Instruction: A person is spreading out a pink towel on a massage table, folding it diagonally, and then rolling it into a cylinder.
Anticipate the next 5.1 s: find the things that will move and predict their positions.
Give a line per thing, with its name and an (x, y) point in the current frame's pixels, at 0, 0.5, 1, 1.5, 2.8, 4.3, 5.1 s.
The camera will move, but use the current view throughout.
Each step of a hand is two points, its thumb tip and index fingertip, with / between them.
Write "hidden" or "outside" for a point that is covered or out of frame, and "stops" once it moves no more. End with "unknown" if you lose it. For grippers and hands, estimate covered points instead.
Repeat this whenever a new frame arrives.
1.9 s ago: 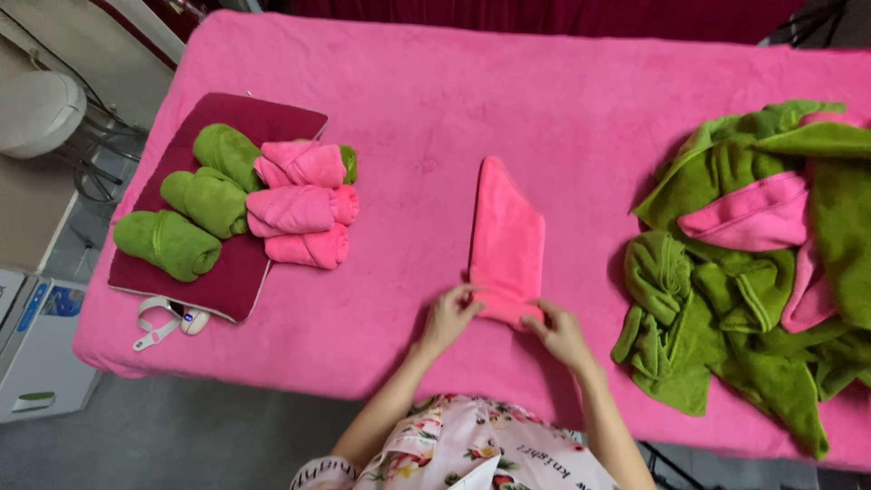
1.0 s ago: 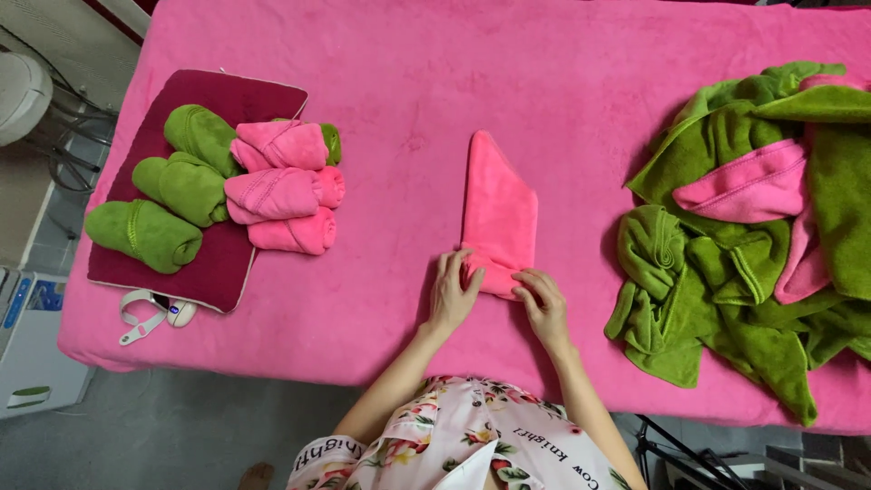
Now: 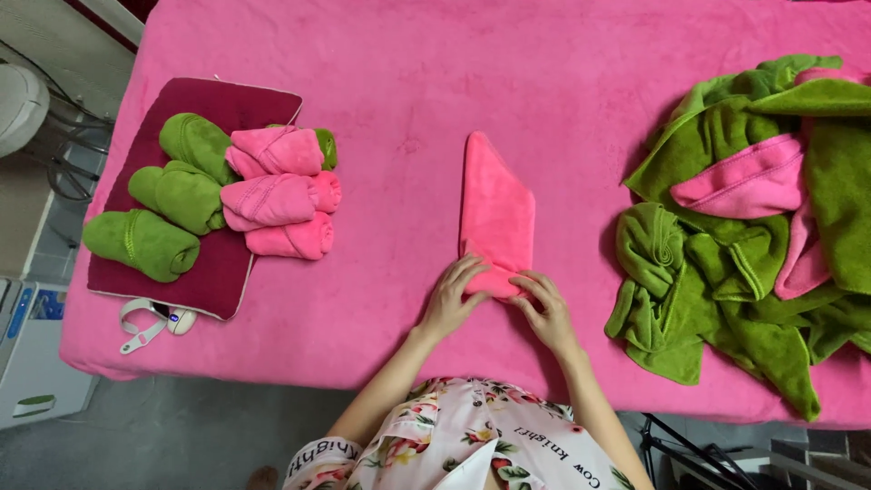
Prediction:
pink towel: (497, 220) (497, 223) (497, 223) (495, 222) (493, 207) (486, 264) (479, 245)
left hand: (490, 291)/(490, 266) (485, 280)/(487, 262) (496, 294)/(492, 271) (491, 293)/(489, 269) (477, 219)/(468, 217) (481, 294)/(457, 280) (445, 238)/(450, 263)
right hand: (510, 297)/(510, 279) (520, 275)/(511, 267) (522, 276)/(516, 274) (508, 294)/(510, 271) (497, 262)/(512, 213) (502, 282)/(510, 259) (494, 233)/(496, 233)

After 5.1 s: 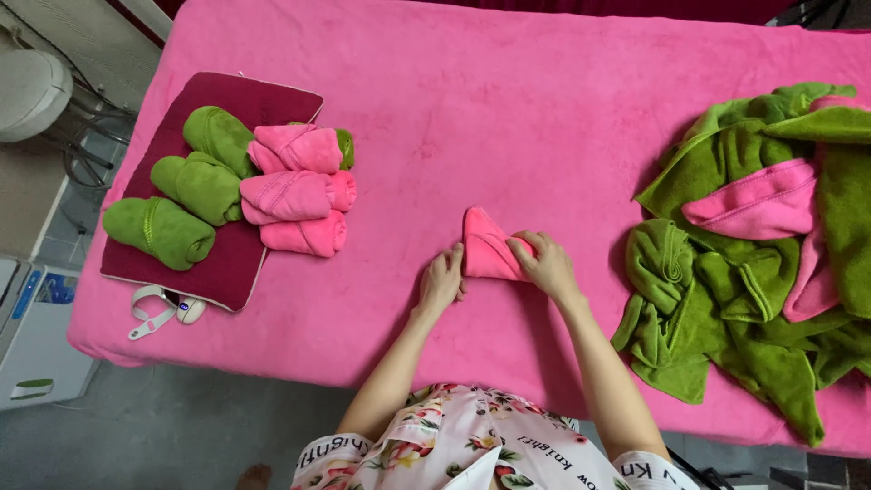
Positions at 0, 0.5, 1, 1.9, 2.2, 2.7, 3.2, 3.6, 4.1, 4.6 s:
pink towel: (493, 252) (490, 303) (493, 303) (479, 294) (486, 285) (475, 285) (471, 285) (473, 284) (474, 283) (480, 292)
left hand: (460, 243)/(462, 268) (469, 270)/(459, 262) (491, 302)/(482, 276) (495, 303)/(507, 292) (488, 295)/(476, 261) (478, 297)/(480, 289) (485, 319)/(484, 291) (485, 290)/(476, 287) (475, 284)/(471, 291) (488, 284)/(478, 265)
right hand: (508, 241)/(509, 241) (502, 296)/(496, 286) (504, 287)/(507, 292) (530, 301)/(528, 276) (509, 300)/(504, 268) (497, 294)/(494, 289) (494, 290)/(500, 280) (501, 300)/(488, 286) (481, 309)/(484, 284) (489, 316)/(491, 305)

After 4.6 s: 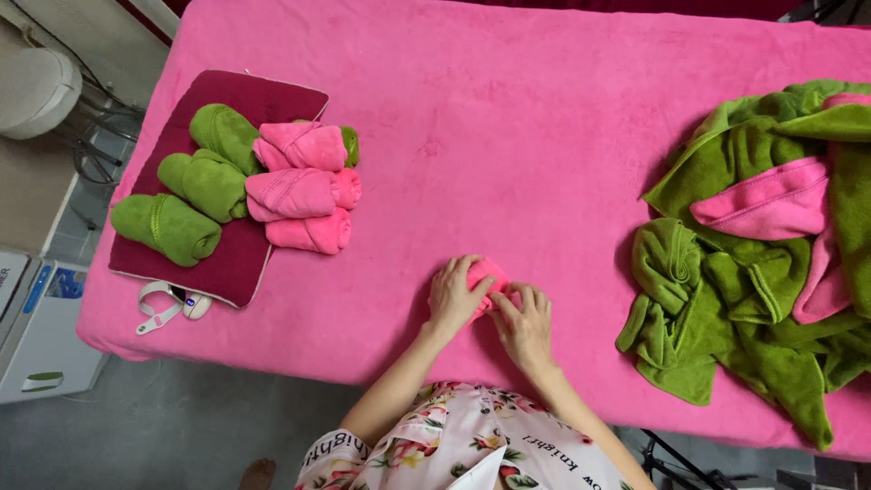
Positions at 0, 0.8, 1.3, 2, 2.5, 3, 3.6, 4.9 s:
pink towel: (482, 287) (477, 293) (473, 291) (474, 291) (479, 298) (483, 317) (474, 267) (483, 270)
left hand: (490, 279)/(481, 260) (488, 279)/(477, 263) (480, 271)/(472, 259) (477, 271)/(470, 259) (494, 313)/(462, 269) (501, 338)/(468, 294) (484, 292)/(451, 242) (445, 262)/(469, 232)
right hand: (491, 311)/(493, 300) (501, 318)/(487, 298) (515, 309)/(503, 300) (497, 308)/(509, 275) (515, 256)/(495, 245) (493, 267)/(491, 281) (515, 292)/(507, 246) (473, 283)/(503, 242)

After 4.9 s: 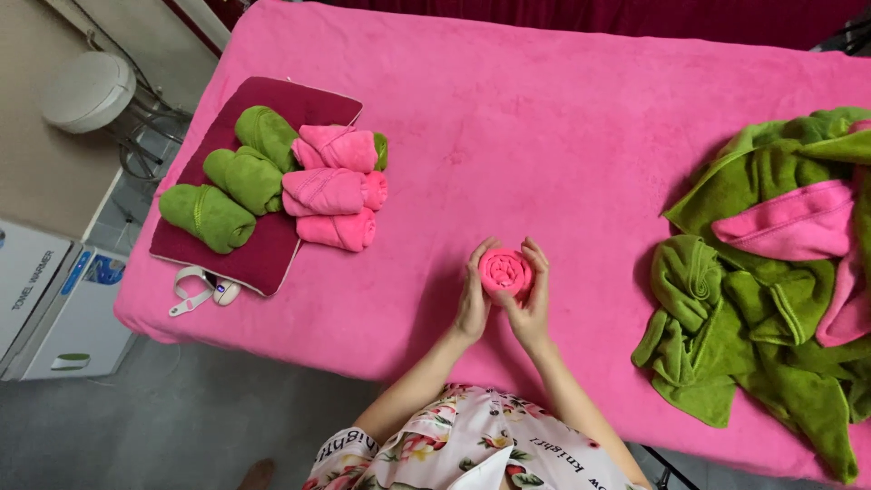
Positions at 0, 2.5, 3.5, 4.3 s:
pink towel: (504, 275) (505, 292) (515, 271) (513, 271)
left hand: (467, 264)/(491, 239) outside (535, 295)/(521, 240) (534, 290)/(511, 230)
right hand: (493, 286)/(524, 248) (483, 311)/(518, 271) (507, 292)/(534, 248) (503, 294)/(521, 246)

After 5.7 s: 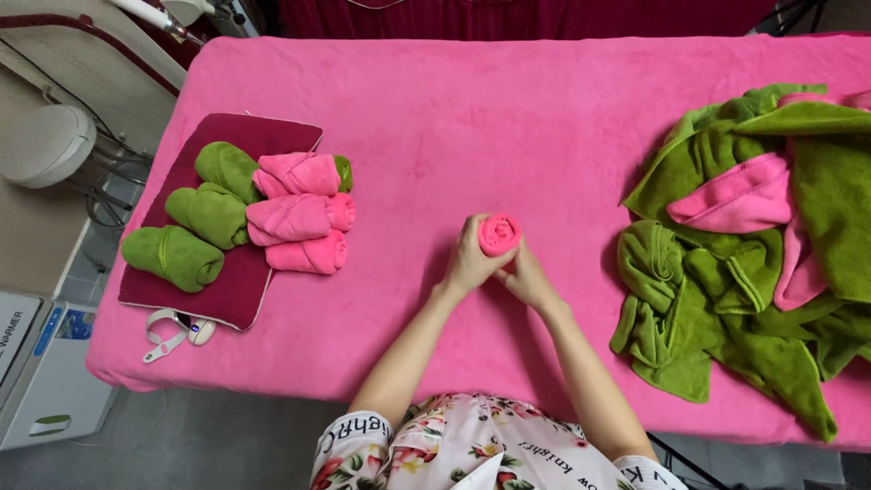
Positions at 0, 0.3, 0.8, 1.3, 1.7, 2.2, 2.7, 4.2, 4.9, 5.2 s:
pink towel: (498, 238) (497, 244) (490, 241) (497, 238) (483, 231) (491, 244) (493, 241) (496, 233) (489, 245) (487, 257)
left hand: (517, 253)/(492, 215) (520, 256)/(488, 223) (512, 261)/(487, 222) (471, 215)/(462, 225) (504, 263)/(460, 212) (504, 266)/(481, 217) (516, 271)/(485, 221) (503, 269)/(475, 226) (490, 246)/(478, 229) (496, 256)/(485, 236)
right hand: (489, 270)/(499, 225) (530, 253)/(521, 215) (493, 257)/(501, 219) (488, 258)/(526, 213) (471, 251)/(492, 199) (480, 270)/(491, 211) (481, 257)/(500, 200) (512, 202)/(514, 195) (498, 217)/(501, 203) (490, 229)/(486, 218)

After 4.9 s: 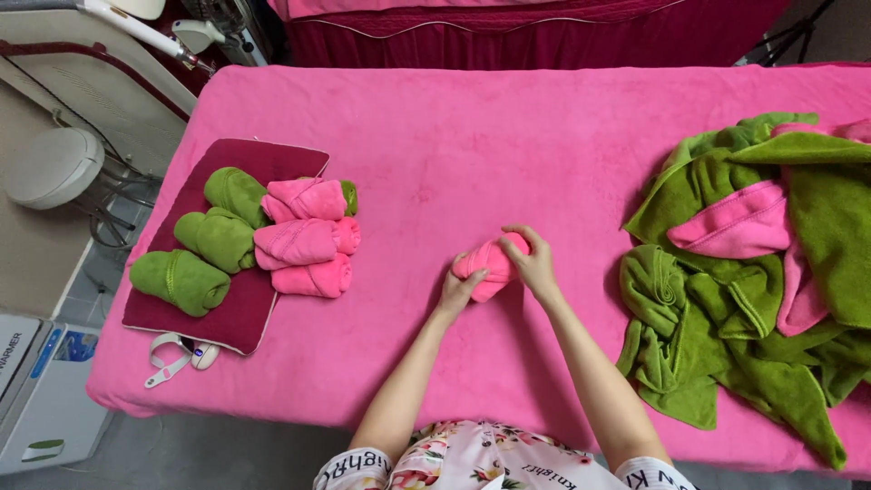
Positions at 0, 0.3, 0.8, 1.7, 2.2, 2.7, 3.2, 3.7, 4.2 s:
pink towel: (491, 265) (490, 277) (496, 272) (489, 244) (480, 235) (491, 267) (490, 270) (369, 301) (289, 322)
left hand: (492, 267)/(480, 250) (498, 276)/(487, 257) (501, 293)/(491, 250) (453, 253)/(441, 229) (449, 250)/(447, 231) (449, 251)/(454, 238) (453, 274)/(451, 260) (364, 302)/(365, 298) (296, 309)/(254, 340)
right hand: (501, 238)/(503, 225) (493, 250)/(489, 240) (503, 244)/(501, 249) (488, 218)/(492, 217) (460, 217)/(480, 217) (472, 279)/(487, 236) (469, 264)/(501, 240) (522, 268)/(514, 258) (524, 278)/(511, 270)

